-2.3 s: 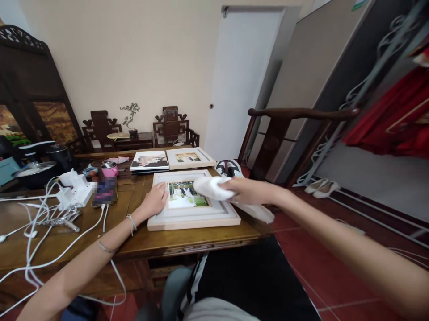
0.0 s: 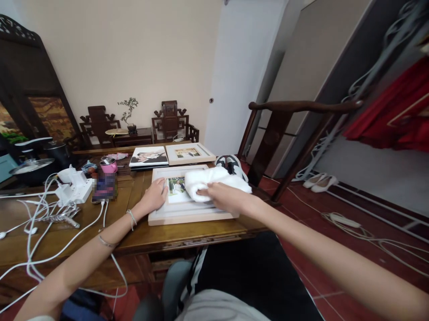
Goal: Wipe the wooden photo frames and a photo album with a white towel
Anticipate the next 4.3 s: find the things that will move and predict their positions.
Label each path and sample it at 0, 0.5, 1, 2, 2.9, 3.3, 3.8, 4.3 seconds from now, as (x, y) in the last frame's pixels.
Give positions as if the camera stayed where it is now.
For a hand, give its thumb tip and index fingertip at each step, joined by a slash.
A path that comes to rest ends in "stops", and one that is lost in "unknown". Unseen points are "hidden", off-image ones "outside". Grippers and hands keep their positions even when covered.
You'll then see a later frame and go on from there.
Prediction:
white towel: (212, 183) (202, 168) (195, 166) (218, 197) (218, 200) (204, 165) (205, 207) (195, 168)
right hand: (218, 198)/(198, 196) (204, 177)/(188, 172) (200, 175)/(189, 177) (226, 213)/(204, 213) (231, 215)/(210, 222) (205, 176)/(191, 170) (231, 221)/(207, 235) (199, 182)/(182, 179)

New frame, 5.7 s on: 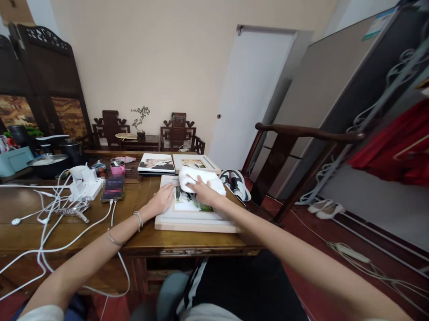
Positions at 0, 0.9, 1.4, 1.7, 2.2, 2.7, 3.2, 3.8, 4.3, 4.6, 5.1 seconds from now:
white towel: (200, 181) (196, 205) (209, 176) (184, 178) (239, 209) (219, 183) (228, 204) (222, 208) (210, 179) (216, 203) (221, 161)
right hand: (202, 195)/(183, 187) (202, 222)/(178, 223) (214, 187)/(200, 182) (182, 186)/(175, 186) (246, 228)/(228, 225) (218, 195)/(206, 191) (234, 227)/(212, 213) (232, 232)/(210, 230) (213, 192)/(197, 188) (230, 222)/(213, 226) (220, 179)/(205, 177)

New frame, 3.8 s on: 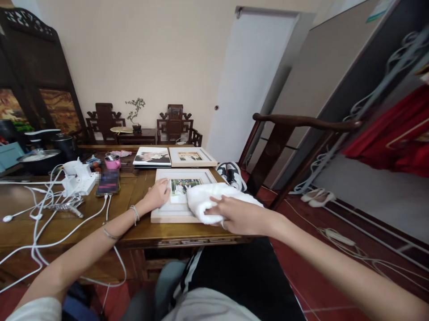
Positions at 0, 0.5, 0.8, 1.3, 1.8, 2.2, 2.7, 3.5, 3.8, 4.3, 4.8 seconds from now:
white towel: (216, 200) (204, 171) (210, 195) (215, 153) (210, 200) (203, 169) (204, 194) (204, 182) (183, 172) (209, 196) (209, 200)
left hand: (169, 189)/(170, 183) (169, 189)/(170, 183) (169, 189)/(170, 182) (169, 188)/(170, 181) (168, 189)/(170, 183) (169, 188)/(170, 182) (170, 189)/(170, 182) (170, 189)/(172, 182) (171, 180)/(166, 169) (170, 180)/(172, 182) (171, 183)/(173, 185)
right hand: (225, 222)/(204, 221) (208, 184)/(192, 181) (223, 212)/(207, 217) (214, 171)/(200, 170) (232, 220)/(205, 219) (207, 181)/(191, 175) (221, 204)/(197, 203) (213, 196)/(192, 189) (183, 187)/(166, 183) (216, 211)/(196, 212) (207, 220)/(191, 216)

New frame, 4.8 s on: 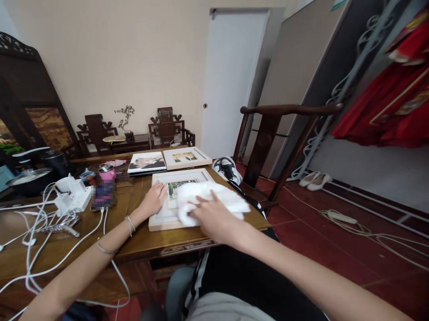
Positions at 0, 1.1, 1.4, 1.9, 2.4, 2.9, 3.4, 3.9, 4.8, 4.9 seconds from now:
white towel: (206, 201) (208, 169) (216, 202) (205, 168) (212, 199) (206, 175) (208, 189) (208, 186) (204, 184) (196, 172)
right hand: (207, 223)/(191, 220) (210, 177)/(201, 181) (247, 212)/(227, 223) (207, 177)/(196, 173) (231, 215)/(205, 214) (208, 186)/(195, 185) (216, 206)/(195, 202) (213, 199)/(198, 203) (214, 196)/(200, 197) (214, 185)/(199, 182)

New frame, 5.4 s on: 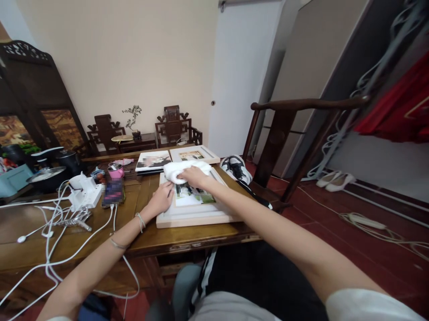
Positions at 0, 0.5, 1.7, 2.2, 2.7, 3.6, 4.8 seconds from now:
white towel: (184, 171) (231, 196) (222, 171) (224, 182) (221, 188) (216, 194) (212, 204)
right hand: (187, 180)/(178, 180) (246, 210)/(226, 214) (225, 181)/(210, 182) (232, 194)/(214, 192) (228, 203)/(208, 204) (222, 209)/(203, 209) (225, 223)/(198, 218)

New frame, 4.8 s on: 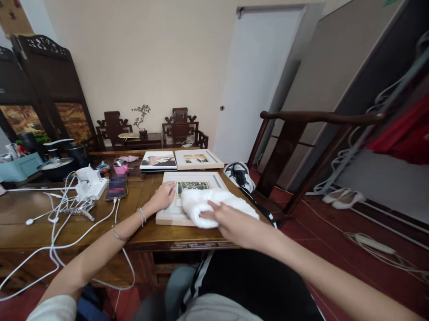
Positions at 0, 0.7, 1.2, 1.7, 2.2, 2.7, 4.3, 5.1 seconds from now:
white towel: (213, 206) (222, 200) (212, 170) (219, 208) (219, 178) (218, 182) (212, 181) (210, 204)
right hand: (225, 226)/(198, 219) (229, 216)/(210, 218) (214, 181)/(202, 176) (242, 228)/(212, 224) (225, 190)/(208, 188) (225, 197)/(205, 191) (234, 190)/(212, 192) (228, 218)/(203, 219)

